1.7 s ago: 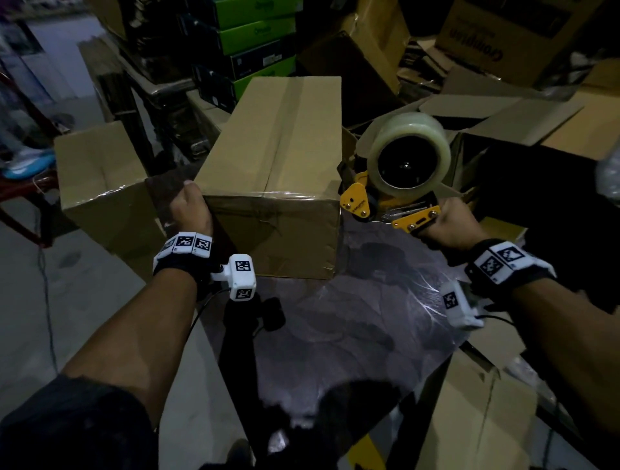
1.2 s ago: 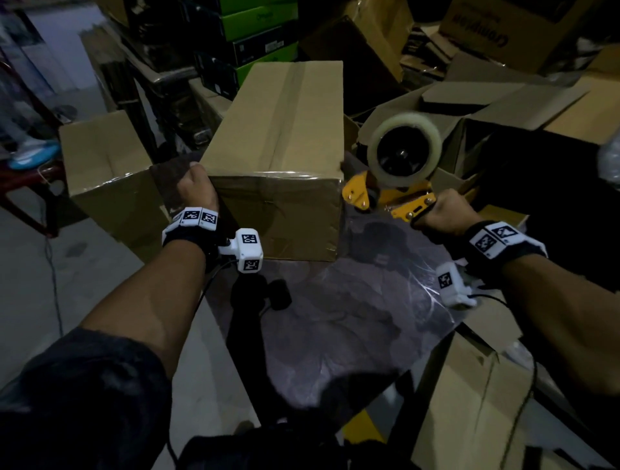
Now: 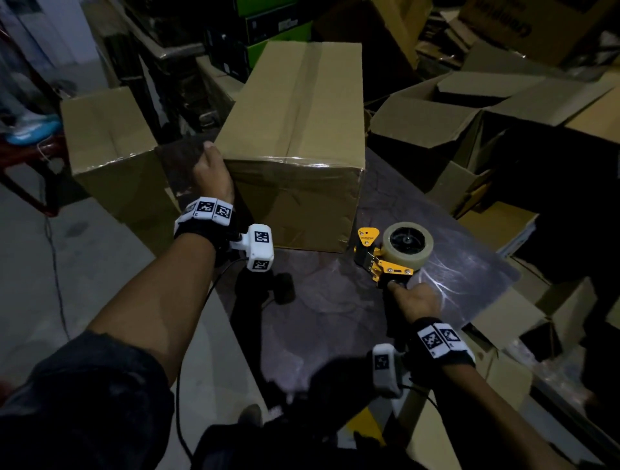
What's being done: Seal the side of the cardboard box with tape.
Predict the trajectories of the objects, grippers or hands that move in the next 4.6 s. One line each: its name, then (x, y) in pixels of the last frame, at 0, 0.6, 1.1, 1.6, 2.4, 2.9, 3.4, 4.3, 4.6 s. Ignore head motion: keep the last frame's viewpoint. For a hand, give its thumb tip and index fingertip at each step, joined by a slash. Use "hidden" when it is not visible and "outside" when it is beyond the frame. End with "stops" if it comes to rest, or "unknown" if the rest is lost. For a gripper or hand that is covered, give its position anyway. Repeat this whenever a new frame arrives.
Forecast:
long brown cardboard box: (295, 143) (282, 140) (284, 138) (284, 137) (290, 143) (289, 144) (273, 147) (218, 135) (245, 132)
left hand: (206, 143)/(222, 151) (288, 163)/(293, 137) (280, 172)/(303, 147) (302, 166)/(310, 147) (261, 169)/(278, 140) (226, 157)/(227, 135) (193, 142)/(222, 161) (200, 151)/(167, 158) (195, 152)/(168, 159)
right hand: (391, 283)/(403, 297) (326, 168)/(339, 155) (328, 172)/(329, 157) (338, 169)/(342, 157) (374, 184)/(352, 156) (373, 186)/(356, 156) (338, 186)/(336, 168) (238, 169)/(242, 164) (328, 112)/(341, 110)

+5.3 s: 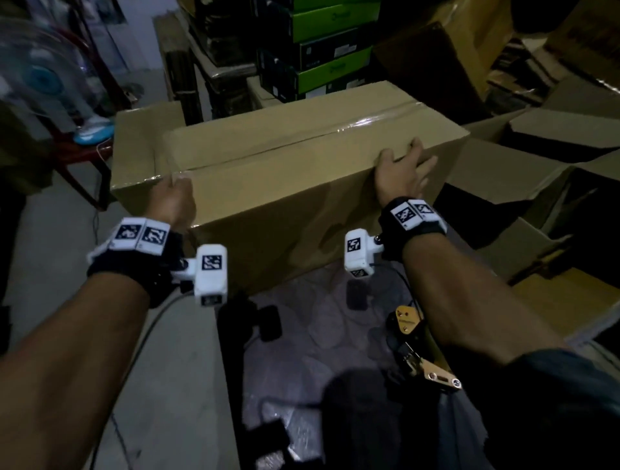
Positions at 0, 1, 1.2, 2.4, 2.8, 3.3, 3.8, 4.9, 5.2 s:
long brown cardboard box: (305, 179) (283, 182) (262, 194) (299, 217) (303, 226) (286, 229) (311, 232) (308, 238) (308, 238)
yellow tape dispenser with clear tape roll: (426, 349) (426, 349) (426, 349) (426, 349) (426, 349) (426, 349) (426, 349) (439, 356) (441, 349)
left hand: (184, 179)/(189, 182) (191, 179)/(146, 228) (245, 183)/(191, 222) (246, 206)/(234, 210) (268, 274)/(228, 232) (212, 259)/(204, 240) (227, 243)/(219, 225) (364, 427)/(366, 408) (366, 421)/(364, 409)
right hand: (392, 150)/(417, 137) (402, 168)/(452, 162) (378, 197)/(416, 194) (393, 224)/(424, 205) (390, 235)/(429, 218) (300, 297)/(359, 252) (306, 310)/(370, 272) (437, 423)/(462, 419) (430, 418)/(436, 421)

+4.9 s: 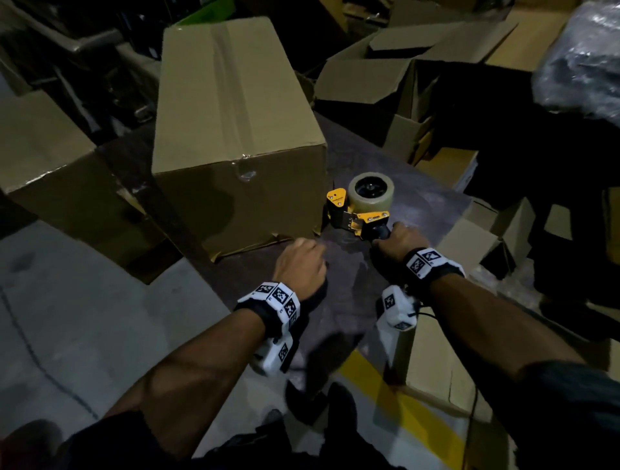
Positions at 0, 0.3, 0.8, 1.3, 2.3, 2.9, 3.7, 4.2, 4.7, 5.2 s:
yellow tape dispenser with clear tape roll: (362, 208) (361, 205) (404, 172) (409, 156) (408, 152) (416, 152) (317, 114) (296, 98) (290, 108) (290, 106)
left hand: (324, 257)/(323, 250) (325, 256)/(322, 254) (349, 184)/(360, 209) (361, 179)/(375, 188) (356, 205)/(362, 204) (266, 209)/(275, 216) (134, 170)/(138, 185) (125, 168)/(129, 179) (151, 174)/(155, 188) (159, 183)/(154, 171)
right hand: (371, 243)/(387, 240) (368, 247)/(372, 247) (396, 230)/(401, 218) (396, 221)/(400, 208) (401, 218)/(403, 212) (412, 212)/(418, 210) (327, 171)/(347, 173) (317, 153)/(332, 148) stops

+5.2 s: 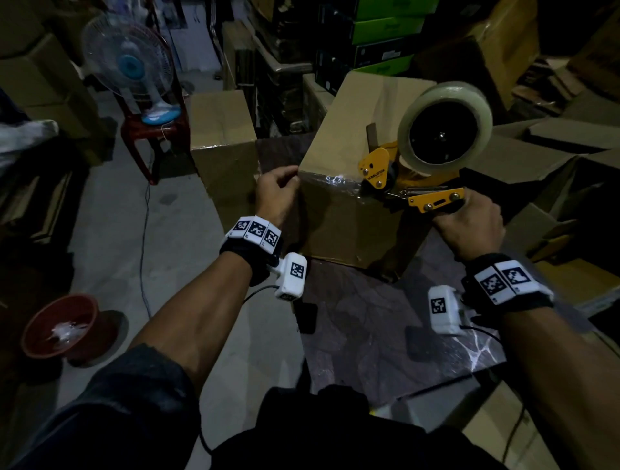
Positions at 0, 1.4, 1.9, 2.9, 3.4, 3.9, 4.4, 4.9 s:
long brown cardboard box: (360, 170) (364, 172) (369, 164) stops
yellow tape dispenser with clear tape roll: (426, 158) (417, 150) (489, 146) (515, 182) (514, 203) (513, 208) (508, 193) (484, 270)
left hand: (297, 179)/(298, 169) (301, 164)/(315, 182) (297, 163)/(307, 179) (301, 162)/(315, 179) stops
right hand: (432, 205)/(445, 207) (437, 196)/(451, 192) (499, 191)/(522, 198) (510, 227)/(522, 238) (488, 248)/(489, 247) (499, 248)/(503, 257) (515, 231)/(528, 235) (470, 309)/(473, 317)

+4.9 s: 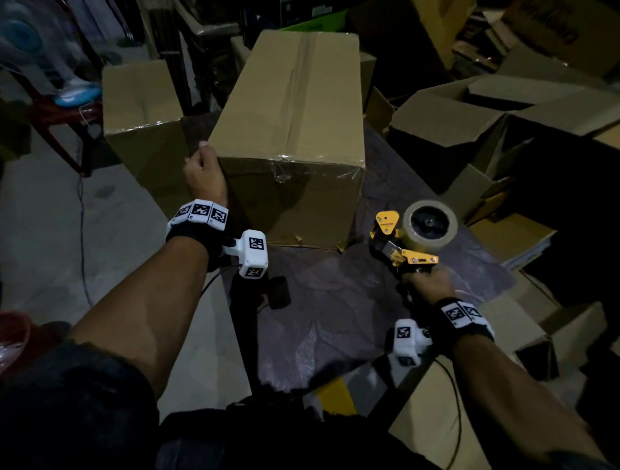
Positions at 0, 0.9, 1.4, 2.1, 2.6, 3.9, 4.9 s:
long brown cardboard box: (293, 138) (291, 140) (289, 138) (282, 137) (271, 133) (276, 143) (211, 159)
yellow tape dispenser with clear tape roll: (415, 240) (403, 250) stops
left hand: (204, 144)/(222, 162) (203, 143)/(218, 145) (209, 150)/(218, 143) (227, 155)/(215, 144) (270, 166)/(203, 128) (200, 149)/(213, 158) (154, 114)/(173, 124)
right hand: (403, 280)/(408, 287) (392, 217)/(399, 220) (359, 164)/(378, 160) (339, 163)/(367, 154) (289, 163)/(363, 142) (352, 161)/(355, 172) (231, 145)/(265, 133)

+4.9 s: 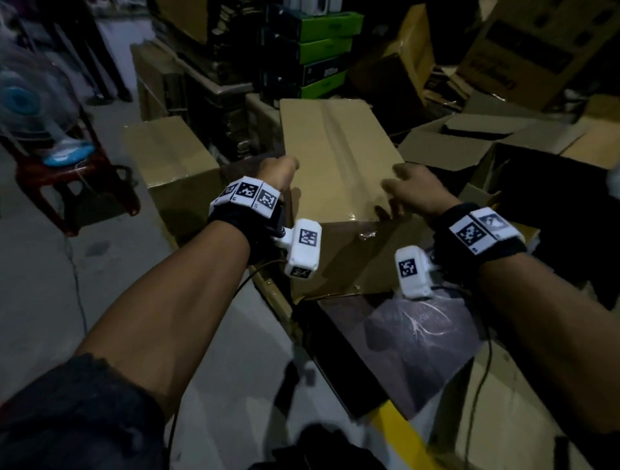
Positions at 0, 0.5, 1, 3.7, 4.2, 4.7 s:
left hand: (301, 162)/(292, 169) (294, 135)/(296, 147) (293, 127)/(293, 134) unknown
right hand: (379, 179)/(389, 169) (327, 137)/(336, 131) (305, 101)/(323, 104) (330, 211)/(356, 198) (339, 145)/(360, 166) (366, 148)/(375, 157)

